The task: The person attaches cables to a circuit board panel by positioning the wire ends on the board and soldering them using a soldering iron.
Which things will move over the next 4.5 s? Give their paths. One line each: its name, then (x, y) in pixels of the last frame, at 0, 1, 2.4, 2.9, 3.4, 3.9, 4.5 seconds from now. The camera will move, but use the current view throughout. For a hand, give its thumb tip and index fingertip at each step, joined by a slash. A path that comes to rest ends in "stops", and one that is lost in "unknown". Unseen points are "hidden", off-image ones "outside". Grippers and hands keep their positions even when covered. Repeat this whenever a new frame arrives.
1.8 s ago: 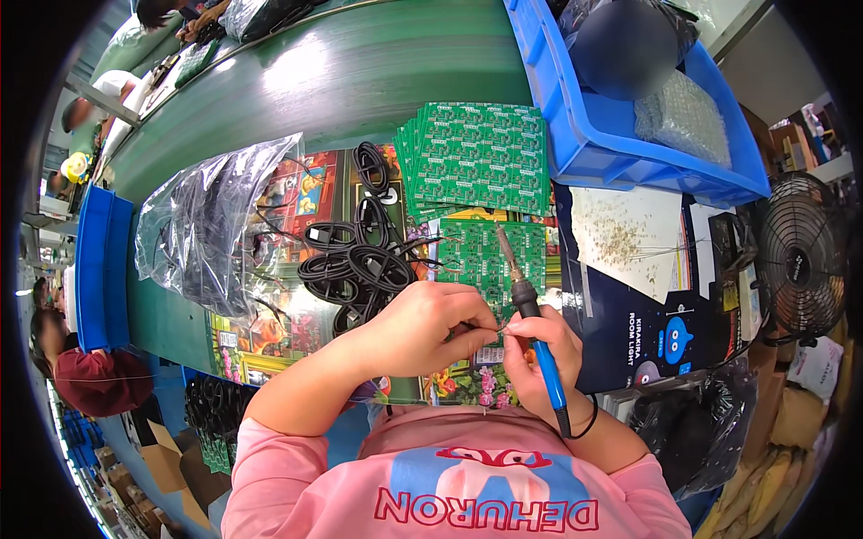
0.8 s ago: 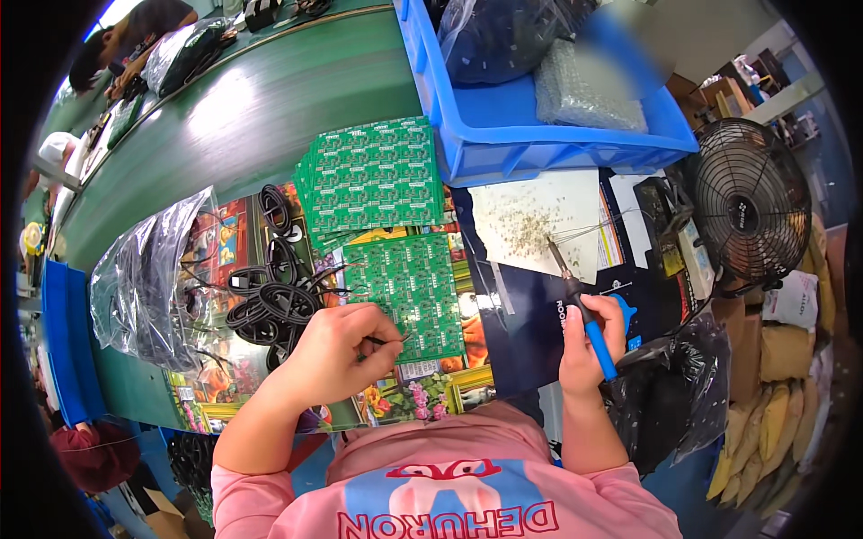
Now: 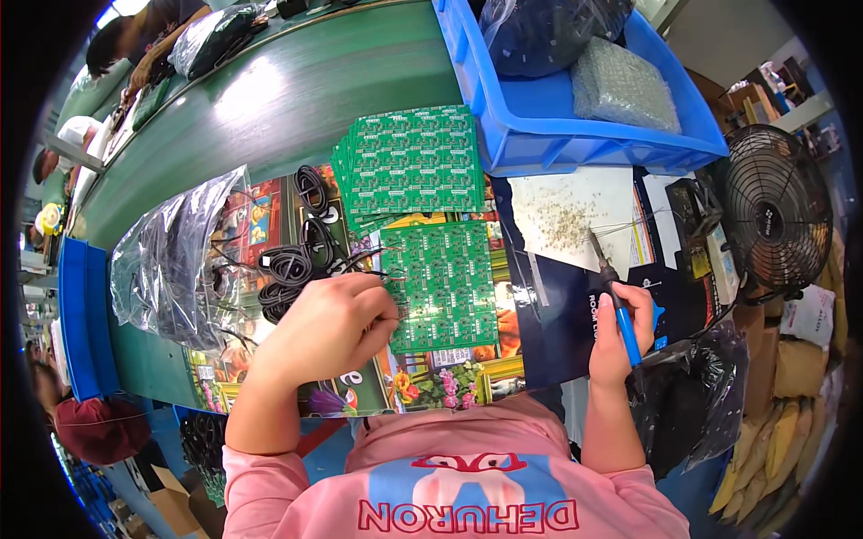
blue-handled soldering iron: (616, 299) (512, 368) (508, 378) (505, 379) (502, 380) (505, 381) (508, 375)
left hand: (388, 324)/(381, 318) (399, 337)/(393, 332) stops
right hand: (603, 300)/(614, 289) (497, 376)/(508, 360) (492, 384)/(498, 369) (489, 386)/(496, 369) (484, 389)/(492, 374) (490, 387)/(496, 373) (494, 383)/(501, 369)

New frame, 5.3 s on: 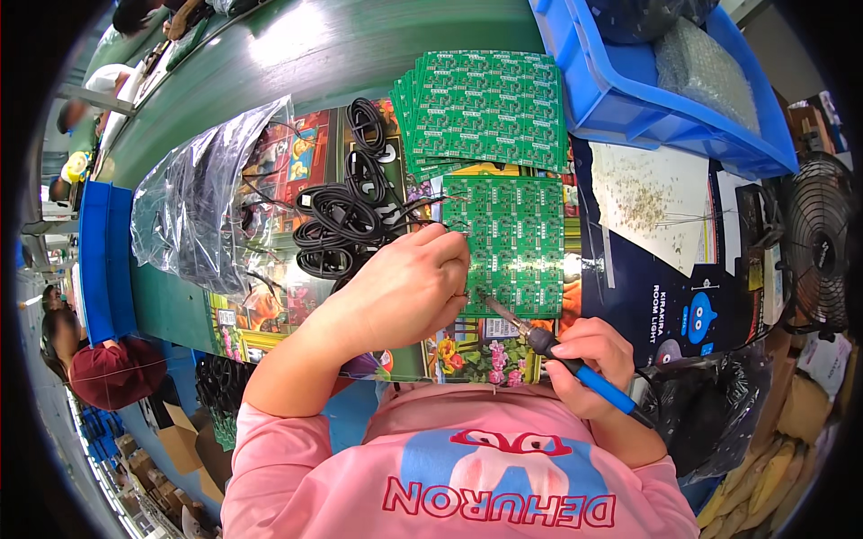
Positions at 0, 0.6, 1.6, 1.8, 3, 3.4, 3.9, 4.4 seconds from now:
blue-handled soldering iron: (562, 356) (557, 357) (559, 359) (565, 356) (549, 367) (549, 367) (565, 365) (588, 345)
coiled black cable: hidden hidden (353, 290) (351, 290) (341, 288) (340, 288) (342, 287) (372, 310)
left hand: (454, 302)/(448, 293) (450, 302)/(449, 294) (450, 300)/(447, 293) (450, 301)/(449, 294) (442, 310)/(444, 305) (442, 308)/(442, 304) (443, 308)/(443, 304) (433, 268)/(438, 252)
right hand: (544, 361)/(559, 347) (538, 364)/(552, 349) (538, 364)/(554, 351) (545, 362)/(561, 348) (530, 373)/(541, 360) (530, 373)/(539, 362) (545, 370)/(560, 358) (570, 354)/(587, 338)

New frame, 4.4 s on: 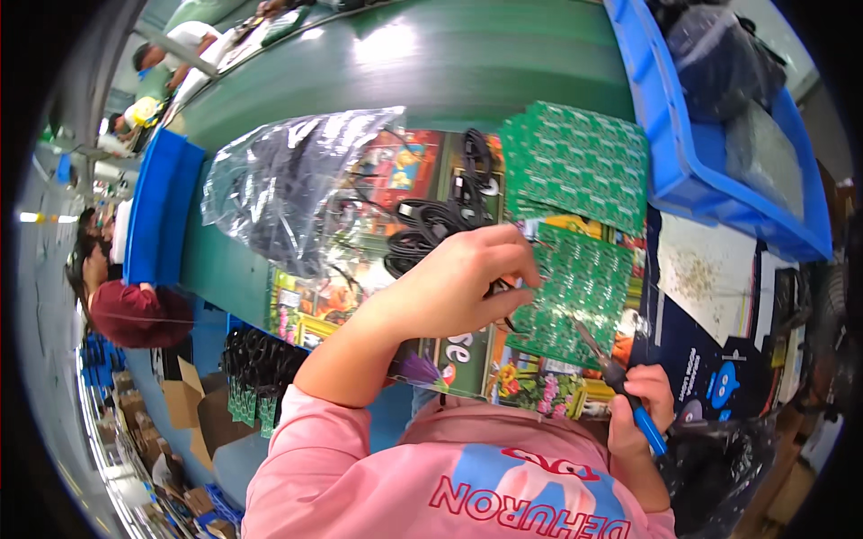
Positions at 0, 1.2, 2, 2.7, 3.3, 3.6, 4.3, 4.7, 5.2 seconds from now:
blue-handled soldering iron: (627, 392) (628, 390) (606, 345) (631, 345) (626, 312) (623, 308) (636, 316) (621, 314) (619, 314)
green circuit board panel: (572, 296) (572, 296) (572, 296) (564, 326) stops
coiled black cable: hidden (320, 195) (514, 249) (525, 295) (532, 293) (533, 296) (538, 293) (541, 292) (534, 298)
left hand: (515, 298)/(524, 285) (310, 134)/(317, 116) (530, 257)/(526, 248) (552, 307)/(551, 296) (568, 306)/(561, 300) (570, 306)/(562, 300) (575, 311)/(570, 299) (561, 308)/(557, 299) (564, 313)/(560, 305)
right hand: (610, 398)/(628, 386) (613, 394)/(632, 381) (581, 362)/(588, 351) (575, 357)/(607, 342) (582, 312)/(604, 302) (582, 314)/(602, 302) (596, 312)/(615, 308) (581, 315)/(596, 311) (579, 311)/(596, 303)

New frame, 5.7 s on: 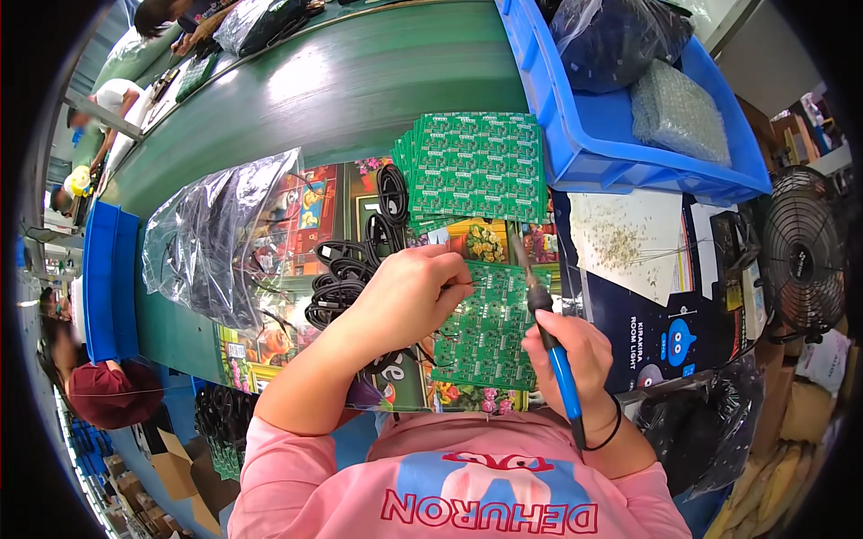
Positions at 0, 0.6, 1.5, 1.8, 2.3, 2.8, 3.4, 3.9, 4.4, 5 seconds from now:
blue-handled soldering iron: (547, 330) (568, 338) (564, 342) (566, 341) (568, 342) (568, 333) (515, 305) (530, 306) (524, 306) (531, 310)
right hand: (522, 336)/(539, 317) (551, 339)/(566, 328) (546, 350)/(556, 338) (550, 349)/(561, 337) (550, 347)/(564, 334) (546, 348)/(565, 329) (499, 312)/(491, 294) (507, 314)/(507, 295) (502, 317)/(500, 300) (509, 317)/(508, 299)

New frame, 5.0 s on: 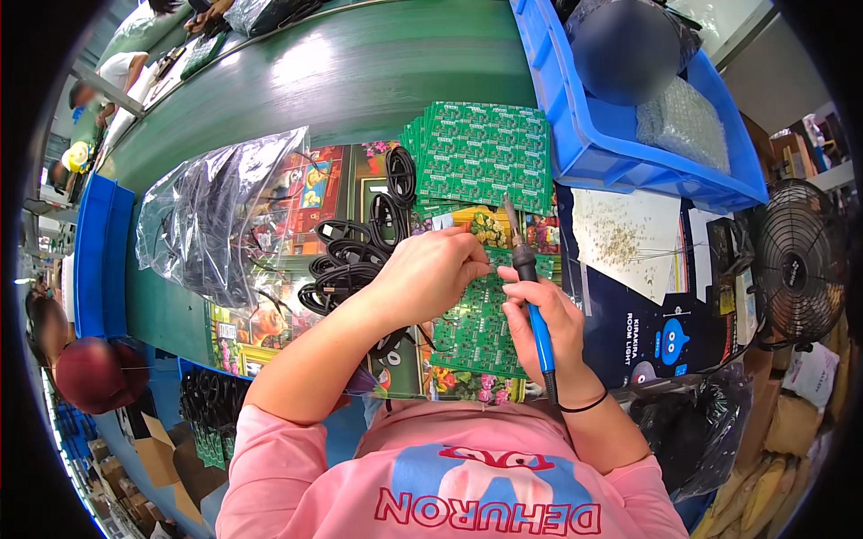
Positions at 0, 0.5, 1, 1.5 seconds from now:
blue-handled soldering iron: (531, 299) (561, 341) (569, 329) (567, 330)
right hand: (508, 306)/(509, 287) (539, 341)/(561, 325) (548, 337)/(568, 316) (547, 337)/(567, 317)

